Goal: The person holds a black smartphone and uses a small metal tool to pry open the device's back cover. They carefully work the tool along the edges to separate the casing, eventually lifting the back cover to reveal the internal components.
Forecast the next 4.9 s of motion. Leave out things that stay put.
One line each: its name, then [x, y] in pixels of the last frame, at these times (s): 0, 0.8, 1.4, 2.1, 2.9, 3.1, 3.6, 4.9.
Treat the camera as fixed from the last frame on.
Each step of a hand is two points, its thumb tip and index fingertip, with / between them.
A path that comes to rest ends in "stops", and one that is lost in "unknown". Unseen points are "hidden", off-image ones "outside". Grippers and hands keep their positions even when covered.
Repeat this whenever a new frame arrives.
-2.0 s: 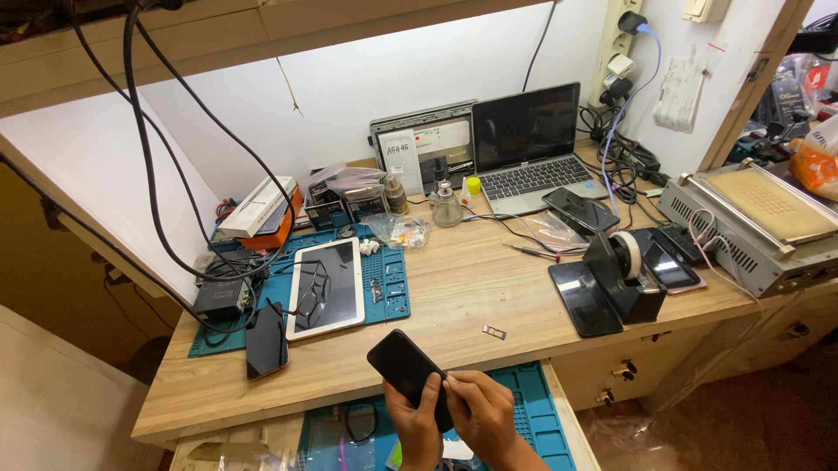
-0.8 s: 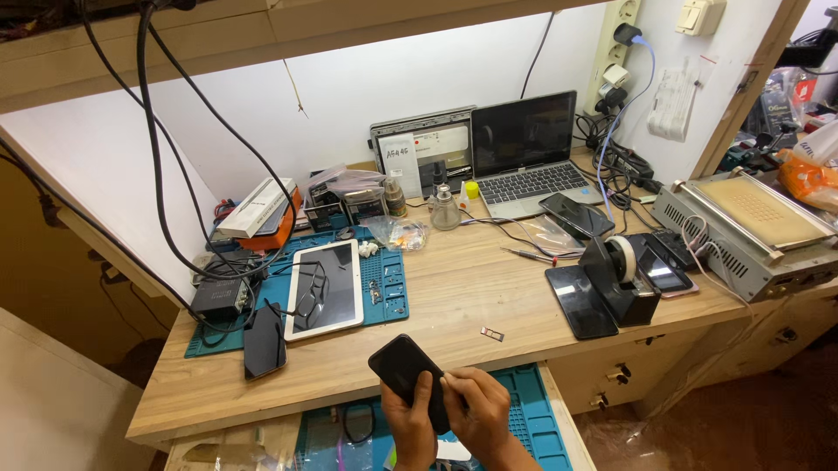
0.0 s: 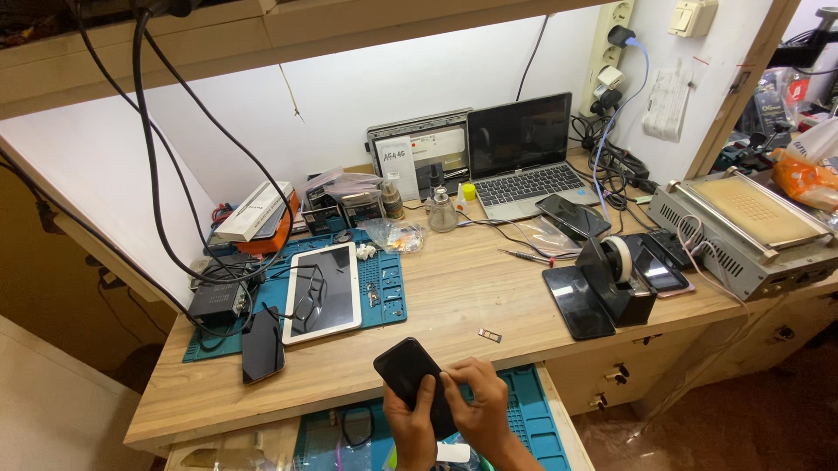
black smartphone: [416, 385] [420, 391] [421, 393] [427, 396] [435, 398] [417, 392] [387, 390] [411, 398]
small thin metal pry tool: [443, 372] [447, 375] [445, 375] [447, 372] [451, 370] [458, 371] hidden [472, 380]
left hand: [430, 376]/[417, 367] [434, 378]/[428, 383] [426, 378]/[417, 371] [433, 376]/[429, 373] [436, 379]/[432, 373] [404, 361]/[403, 360] [371, 360]/[380, 353] [402, 366]/[399, 356]
right hand: [442, 375]/[444, 378] [446, 377]/[448, 380] [446, 379]/[446, 383] [448, 375]/[448, 381] [452, 370]/[451, 378] [462, 372]/[457, 375] [449, 416]/[444, 417] [481, 382]/[471, 377]

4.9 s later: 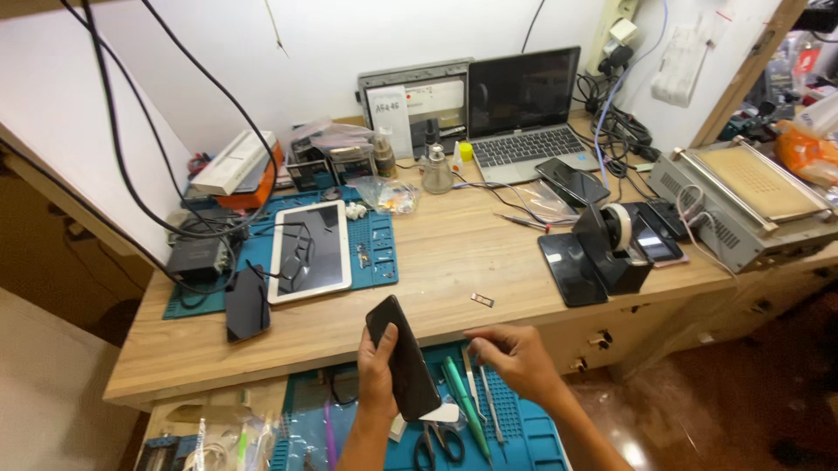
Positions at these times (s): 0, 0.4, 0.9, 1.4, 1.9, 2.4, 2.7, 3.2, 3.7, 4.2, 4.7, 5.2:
black smartphone: [403, 358] [405, 361] [412, 361] [423, 371] [428, 373] [431, 377] [429, 378] [430, 382] [429, 390] [423, 394] [414, 390] [413, 383]
small thin metal pry tool: [466, 341] [422, 338] [431, 341] [440, 334] [446, 328] [450, 328] [451, 330] [455, 338] [461, 351] [456, 348] stops
left hand: [394, 327]/[391, 316] [403, 331]/[389, 318] [414, 335]/[398, 323] [431, 346]/[416, 329] [438, 349]/[423, 324] [444, 356]/[428, 335] [444, 360]/[426, 338] [449, 371]/[431, 347] [452, 384]/[438, 356] [449, 387]/[435, 364] [423, 366]/[419, 339] [413, 349]/[414, 335]
right hand: [475, 344]/[464, 339] [425, 341]/[417, 351] [433, 344]/[422, 346] [441, 336]/[433, 339] [446, 329]/[434, 323] [452, 330]/[440, 328] [453, 333]/[439, 325] [455, 337]/[446, 338] [461, 351]/[455, 354] [462, 352]/[455, 356] [517, 367]/[514, 361] [503, 355]/[506, 348]

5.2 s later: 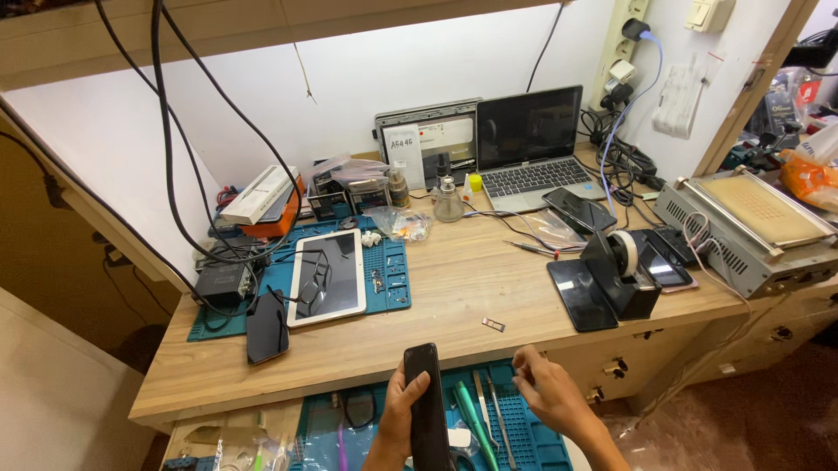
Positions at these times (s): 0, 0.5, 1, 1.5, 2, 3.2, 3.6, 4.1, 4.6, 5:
black smartphone: [427, 407] [438, 411] [443, 403] stops
left hand: [427, 372]/[428, 359] [447, 387]/[435, 364] [443, 380]/[431, 364] [449, 381]/[435, 365] [452, 385]/[439, 367] [440, 382]/[435, 366] [446, 385]/[435, 368] [455, 389]/[445, 369] [457, 389]/[446, 367] [442, 384]/[439, 370]
right hand: [516, 380]/[518, 373] [469, 361]/[465, 357] [455, 366]/[458, 364] [460, 367]/[457, 368] [459, 372]/[459, 372] [453, 376]/[455, 375] [463, 376]/[462, 382] [466, 373]/[466, 378] [461, 376]/[463, 379] [462, 373]/[460, 373]

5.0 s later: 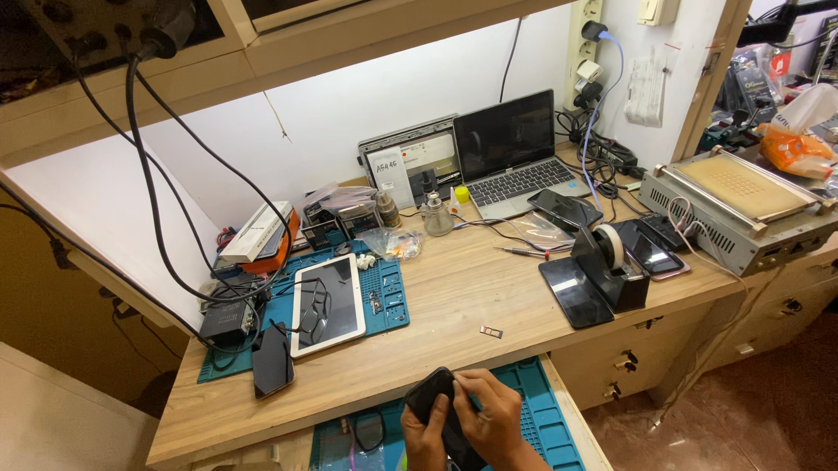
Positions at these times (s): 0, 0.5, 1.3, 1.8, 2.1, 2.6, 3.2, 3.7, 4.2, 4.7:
black smartphone: [444, 415] [443, 412] [446, 414] [453, 420] [452, 421] [452, 419] [451, 423] [447, 415] [453, 422] [416, 416]
left hand: [444, 397]/[440, 383] [450, 398]/[446, 381] [452, 398]/[448, 381] [452, 401]/[452, 385] [451, 404]/[451, 390] [457, 403]/[455, 386] [457, 405]/[456, 390] [456, 403]/[452, 385] [456, 404]/[455, 393] [398, 376]/[403, 372]
right hand: [455, 383]/[454, 383] [456, 382]/[454, 377] [455, 380]/[457, 377] [458, 378]/[461, 387] [462, 379]/[464, 388] [465, 383]/[466, 384] [462, 388]/[461, 384] [459, 380]/[457, 378] [461, 380]/[462, 388] [473, 431]/[479, 433]

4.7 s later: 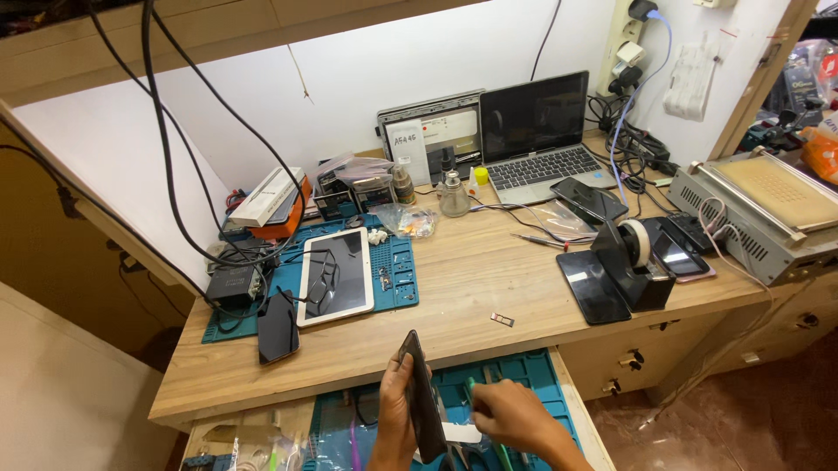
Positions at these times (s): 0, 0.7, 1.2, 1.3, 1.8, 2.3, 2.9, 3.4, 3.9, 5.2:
black smartphone: [424, 396] [414, 391] [417, 395] [418, 394] [422, 394] [422, 394] [414, 392] [411, 392] [407, 389] [406, 370]
left hand: [408, 355]/[413, 352] [397, 354]/[401, 348] [401, 355]/[405, 349] [401, 356]/[406, 349] [406, 357]/[394, 347] [409, 363]/[388, 351] [400, 361]/[378, 347] [400, 360]/[379, 347] [395, 359]/[374, 345] [403, 351]/[373, 331]
right hand: [480, 416]/[486, 419] [473, 420]/[468, 425] [451, 400]/[441, 401] [444, 401]/[432, 404] [447, 391]/[439, 403] [452, 391]/[446, 405] [445, 401]/[434, 401] [449, 416]/[425, 397] [451, 418]/[425, 396] [444, 402]/[428, 400]

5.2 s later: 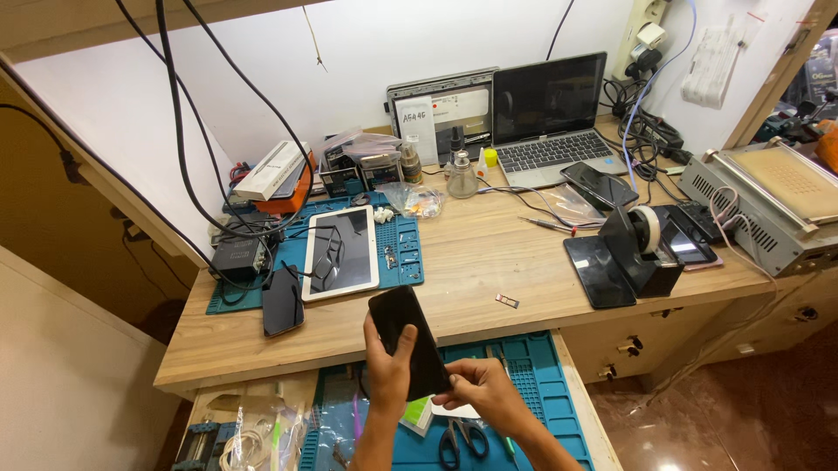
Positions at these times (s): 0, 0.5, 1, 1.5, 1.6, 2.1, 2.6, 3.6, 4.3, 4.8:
black smartphone: [410, 344] [410, 337] [416, 337] [418, 339] [417, 339] [427, 357] [421, 359] [439, 356] [459, 368] [460, 360]
small thin metal pry tool: [449, 377] [455, 369] [466, 360] [466, 363] [466, 362] [469, 364] [473, 366] [481, 361] [479, 346] [485, 354]
left hand: [409, 325]/[378, 305] [417, 322]/[385, 306] [415, 321]/[388, 313] [414, 324]/[395, 321] [412, 326]/[395, 324] [451, 377]/[472, 324] [445, 378]/[460, 323] [463, 373]/[451, 309] [489, 366]/[481, 323] [492, 380]/[459, 310]
right hand: [446, 376]/[431, 375] [454, 370]/[442, 349] [466, 361]/[454, 336] [464, 366]/[464, 329] [464, 365]/[452, 345] [479, 362]/[461, 348] [473, 365]/[451, 356] [479, 364]/[470, 325] [481, 352]/[476, 319] [490, 357]/[477, 342]

